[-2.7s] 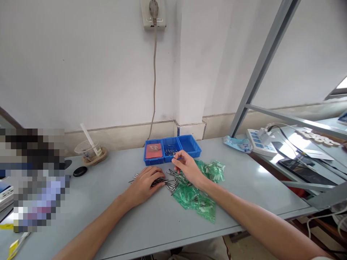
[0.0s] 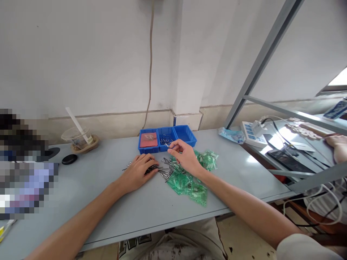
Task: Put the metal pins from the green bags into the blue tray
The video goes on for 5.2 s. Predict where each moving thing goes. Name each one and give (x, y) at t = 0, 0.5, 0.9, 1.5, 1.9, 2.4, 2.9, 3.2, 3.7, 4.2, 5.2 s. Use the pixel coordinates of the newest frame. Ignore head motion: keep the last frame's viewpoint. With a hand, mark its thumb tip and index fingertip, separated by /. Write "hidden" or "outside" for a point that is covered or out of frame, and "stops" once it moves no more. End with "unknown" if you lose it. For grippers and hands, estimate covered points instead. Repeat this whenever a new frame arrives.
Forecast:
metal pin: (167, 145) (170, 144) (166, 147) (168, 146) (168, 145) (168, 145) (173, 140) (170, 143) (173, 142) (171, 145) (168, 151)
right hand: (168, 149)/(171, 149) (171, 146)/(171, 147) (167, 151)/(169, 152) (169, 149)/(172, 148) (170, 147)/(170, 149) (169, 149)/(172, 148) (174, 143)/(173, 146) (171, 146)/(172, 147) (175, 140)/(176, 149) (166, 163)/(167, 163) (169, 150)/(172, 152)

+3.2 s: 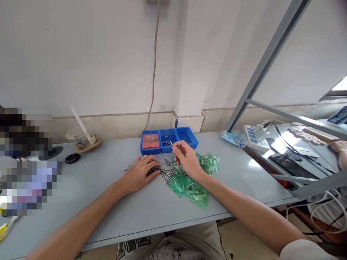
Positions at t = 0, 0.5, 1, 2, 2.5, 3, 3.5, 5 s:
metal pin: (171, 144) (174, 143) (173, 146) (169, 153) (173, 145) stops
right hand: (173, 147)/(174, 148) (176, 141)/(178, 150) (167, 164)/(168, 164) (171, 151)/(174, 153) (173, 144)/(180, 157) (175, 143)/(174, 148) (175, 143)/(176, 147) (173, 145)/(171, 149)

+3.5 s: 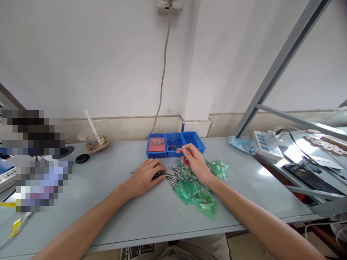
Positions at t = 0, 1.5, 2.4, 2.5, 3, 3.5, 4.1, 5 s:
metal pin: hidden hidden (164, 172) (165, 171) (164, 166) (162, 164) (161, 161) hidden
left hand: (164, 176)/(166, 172) (165, 177)/(162, 175) (164, 172)/(161, 175) (163, 172)/(161, 174) (161, 168)/(160, 169) (158, 165)/(155, 172) (161, 165)/(155, 173) (165, 169)/(166, 165)

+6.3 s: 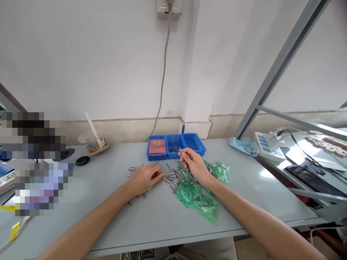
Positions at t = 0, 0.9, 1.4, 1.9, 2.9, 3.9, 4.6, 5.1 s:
pile of metal pins: (157, 177) (157, 177) (157, 177) (156, 176) (150, 178) (159, 180) (170, 177) (169, 177)
left hand: (164, 173)/(156, 177) (161, 170)/(152, 177) (162, 169)/(160, 170) (161, 172)/(161, 171) (145, 206)/(141, 172) (163, 192)/(158, 168) (173, 190)/(172, 168) (173, 188)/(173, 169)
right hand: (182, 151)/(180, 155) (179, 156)/(182, 157) (185, 146)/(183, 154) (170, 176)/(171, 172) (177, 160)/(175, 162) stops

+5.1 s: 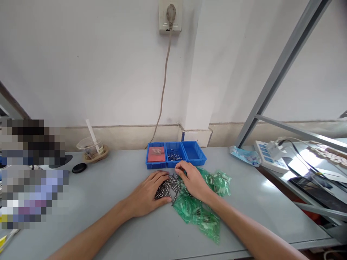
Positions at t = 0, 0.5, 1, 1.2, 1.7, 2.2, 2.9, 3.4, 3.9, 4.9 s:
metal pin: hidden hidden (176, 166) (177, 165) (178, 160) (177, 165) (177, 164) (175, 167) (175, 161) (178, 159)
left hand: (171, 200)/(171, 179) (171, 201)/(174, 185) (171, 200)/(172, 178) (171, 200)/(171, 180) (168, 194)/(168, 186) (168, 196)/(169, 184) (169, 203)/(168, 179) (169, 201)/(168, 179) (169, 205)/(168, 179) (172, 208)/(171, 180)
right hand: (178, 169)/(176, 172) (177, 170)/(176, 173) (179, 166)/(177, 169) (179, 165)/(177, 169) (181, 162)/(176, 160) (177, 167)/(180, 167) (176, 165)/(177, 168) (175, 169)/(178, 170) (176, 163)/(175, 166) (180, 160)/(179, 163)

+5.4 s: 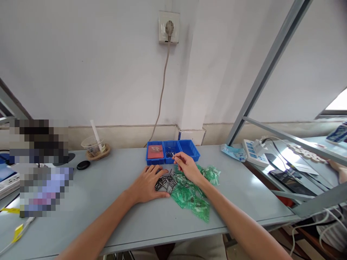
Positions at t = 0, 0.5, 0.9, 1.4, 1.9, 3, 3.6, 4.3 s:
pile of metal pins: (164, 184) (164, 184) (164, 184) (164, 184) (163, 180) stops
left hand: (170, 197)/(170, 173) (170, 196)/(169, 172) (169, 195)/(168, 172) (169, 193)/(167, 172) (166, 185)/(166, 172) (165, 181)/(162, 176) stops

